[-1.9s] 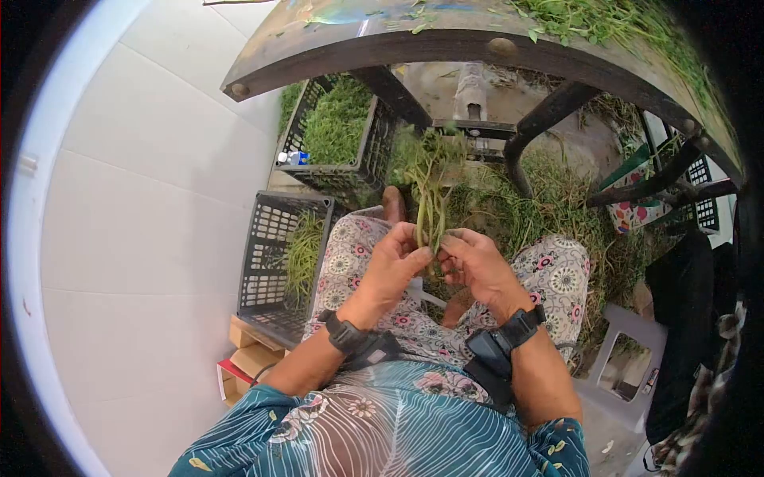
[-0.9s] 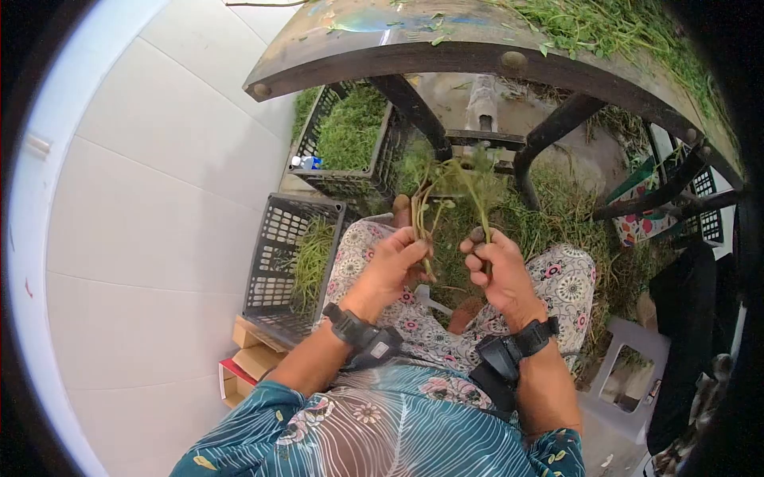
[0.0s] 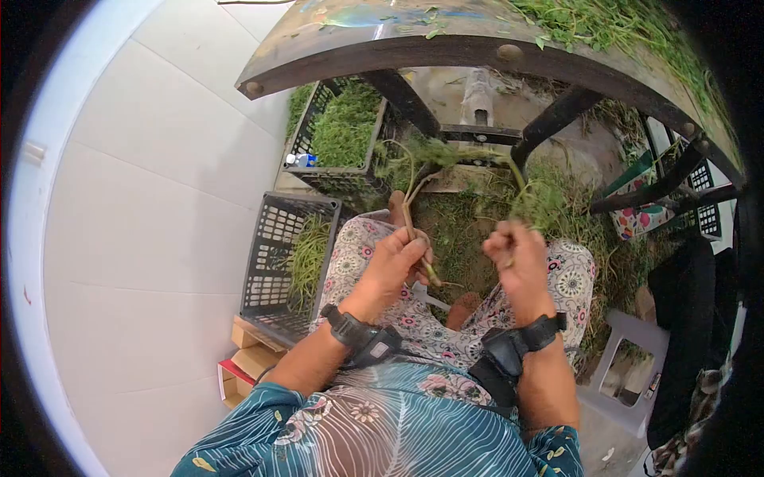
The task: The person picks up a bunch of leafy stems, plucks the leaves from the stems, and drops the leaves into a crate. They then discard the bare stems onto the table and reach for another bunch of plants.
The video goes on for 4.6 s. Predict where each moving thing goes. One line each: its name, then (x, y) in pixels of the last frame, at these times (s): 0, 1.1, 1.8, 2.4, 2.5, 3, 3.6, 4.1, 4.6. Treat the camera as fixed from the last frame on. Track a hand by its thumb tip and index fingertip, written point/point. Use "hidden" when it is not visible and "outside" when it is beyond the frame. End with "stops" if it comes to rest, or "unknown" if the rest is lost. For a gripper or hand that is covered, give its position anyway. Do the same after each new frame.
bunch of leafy green stems: (521, 203) (493, 203) (493, 199) (484, 203) (486, 203) (489, 205) (508, 194) (497, 198) (488, 202)
left hand: (422, 239)/(428, 246) (461, 282)/(464, 285) (416, 226)/(425, 226) (383, 210)/(384, 190) (395, 215)/(395, 195) (398, 227)/(404, 214) (326, 202)/(334, 208) (382, 226)/(391, 205) (364, 221)/(375, 205)
right hand: (514, 217)/(509, 224) (486, 225)/(469, 218) (486, 230)/(477, 221) (488, 229)/(476, 225) (486, 230)/(474, 226) (487, 229)/(478, 226) (510, 224)/(505, 225) (500, 235)/(490, 232) (494, 236)/(487, 233)

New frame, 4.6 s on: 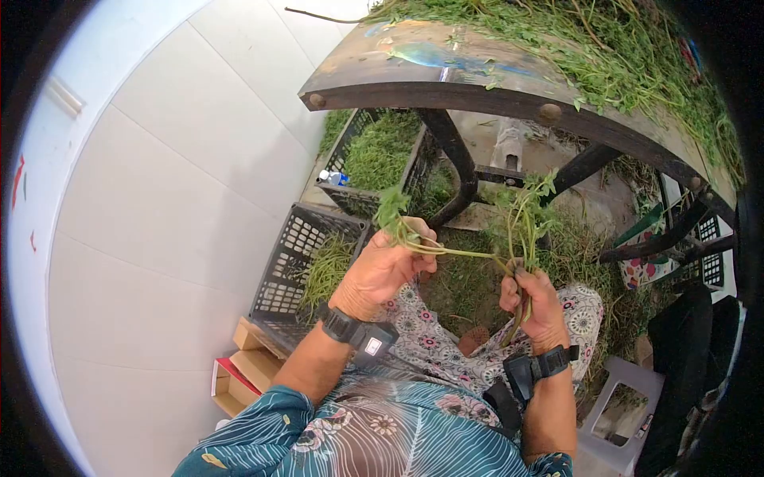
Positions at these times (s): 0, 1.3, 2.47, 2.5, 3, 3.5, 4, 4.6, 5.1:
bunch of leafy green stems: (521, 238) (523, 241) (533, 242) (533, 242) (537, 242) (546, 236) (525, 242) stops
left hand: (416, 241)/(425, 228) (421, 234)/(420, 251) (388, 219)/(394, 228) (391, 221)/(396, 231) (398, 239)/(403, 239) (369, 232)/(367, 225) (428, 239)/(432, 238) (421, 237)/(425, 236) (411, 248)/(421, 237)
right hand: (520, 270)/(514, 267) (523, 263)/(518, 266) (532, 258)/(532, 262) (533, 259)/(532, 262) (536, 258)/(535, 261) (547, 260)/(545, 263) (522, 265)/(519, 266) stops

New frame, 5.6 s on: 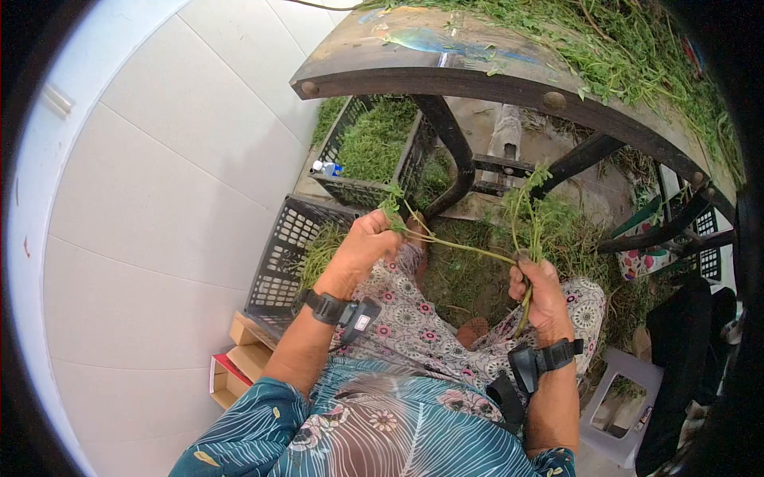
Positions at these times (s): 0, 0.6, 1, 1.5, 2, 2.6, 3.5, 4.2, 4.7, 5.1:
left hand: (398, 239)/(403, 231) (396, 220)/(402, 222) (427, 232)/(434, 227) (412, 226)/(424, 219) (405, 214)/(412, 221) (397, 213)/(401, 224) (406, 221)/(413, 228) (397, 238)/(395, 231) (338, 188)/(335, 196) (395, 216)/(401, 212)

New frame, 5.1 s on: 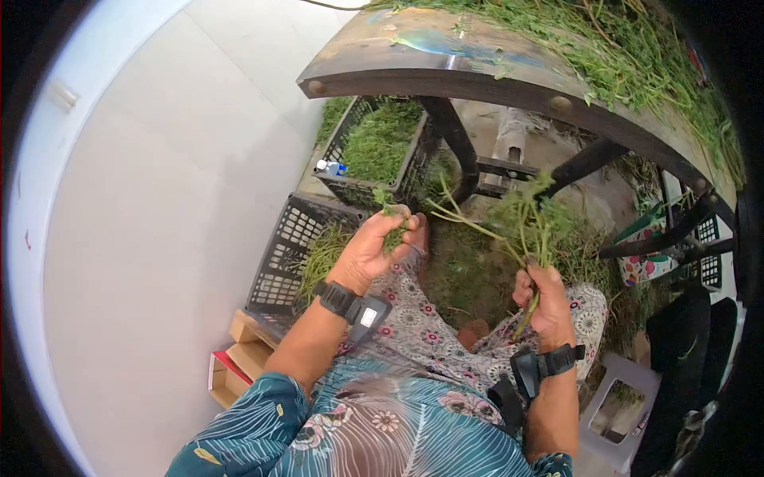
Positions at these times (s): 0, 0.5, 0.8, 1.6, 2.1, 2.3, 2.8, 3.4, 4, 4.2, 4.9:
bunch of leafy green stems: (530, 238) (527, 237) (531, 237) (514, 245) (506, 246) (503, 249) (496, 253) stops
left hand: (400, 217)/(406, 214) (362, 175)/(376, 177) (357, 146)/(367, 150) (462, 237)/(465, 223) (458, 245)/(463, 238) (450, 242)/(448, 242) (455, 230)/(453, 233) (460, 249)/(465, 244) (457, 244)/(461, 240) (451, 243)/(452, 242) (451, 238)/(449, 239)
right hand: (533, 262)/(531, 265) (530, 260)/(530, 265) (528, 261)/(527, 263) (502, 276)/(500, 279) (497, 280)/(494, 282) (496, 279)/(492, 281) (493, 290)/(487, 291) stops

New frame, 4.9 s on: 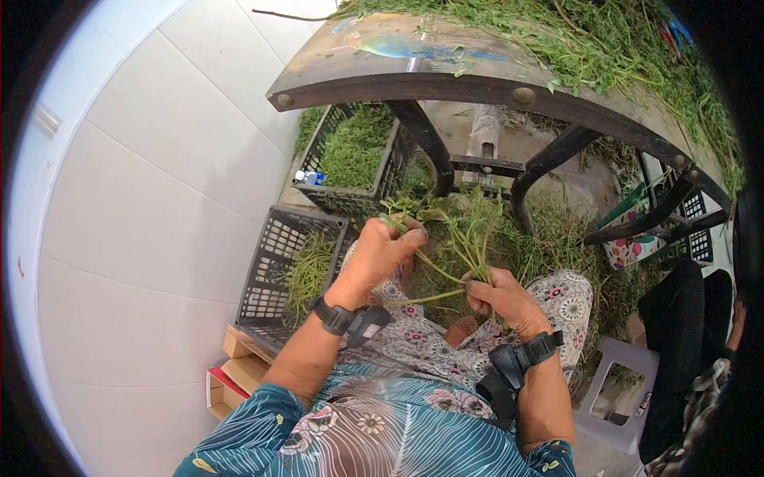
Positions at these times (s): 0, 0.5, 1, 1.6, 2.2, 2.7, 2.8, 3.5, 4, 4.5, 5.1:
bunch of leafy green stems: (470, 250) (472, 250) (474, 248) (477, 247) (473, 249) (471, 257) (481, 248) (497, 241) (488, 245) (493, 242) (475, 261)
left hand: (423, 237)/(422, 238) (414, 229)/(411, 231) (387, 204)/(385, 183) (414, 257)/(416, 251) (387, 247)/(388, 245) (349, 214)/(351, 213) (339, 213)/(343, 209) (425, 259)/(429, 265) (458, 282)/(458, 286) (433, 242)/(432, 247) (426, 230)/(429, 230)
right hand: (470, 286)/(466, 288) (471, 284)/(465, 286) (472, 281)/(467, 284) (472, 280)/(468, 283) (468, 283)/(464, 284) (475, 295)/(470, 296) (479, 282)/(473, 284) (496, 260)/(489, 259) (477, 278)/(474, 269) (479, 295)/(475, 287) (475, 300)/(467, 294)

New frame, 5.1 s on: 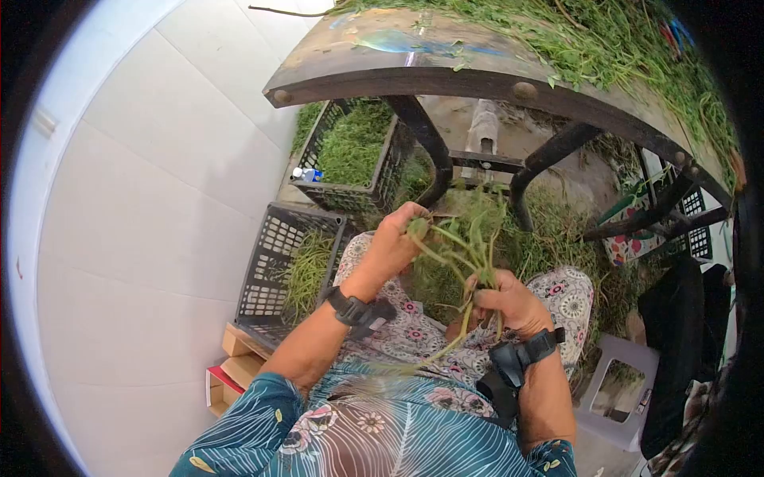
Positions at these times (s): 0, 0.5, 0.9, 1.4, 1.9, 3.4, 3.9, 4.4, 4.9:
bunch of leafy green stems: (475, 258) (493, 242) (491, 242) (490, 242) (490, 238) (501, 234) (495, 233) (510, 228) (483, 234)
left hand: (425, 226)/(428, 226) (410, 256)/(415, 250) (401, 259)/(404, 252) (402, 261)/(404, 255) (403, 254)/(407, 254) (359, 213)/(361, 214) (418, 229)/(423, 232) (412, 263)/(420, 257) (387, 225)/(392, 225)
right hand: (475, 297)/(467, 291) (493, 269)/(484, 263) (490, 267)/(482, 262) (489, 268)/(482, 264) (490, 265)/(483, 260) (501, 258)/(492, 258) (496, 263)/(488, 260) (513, 245)/(509, 244) (486, 268)/(480, 263)

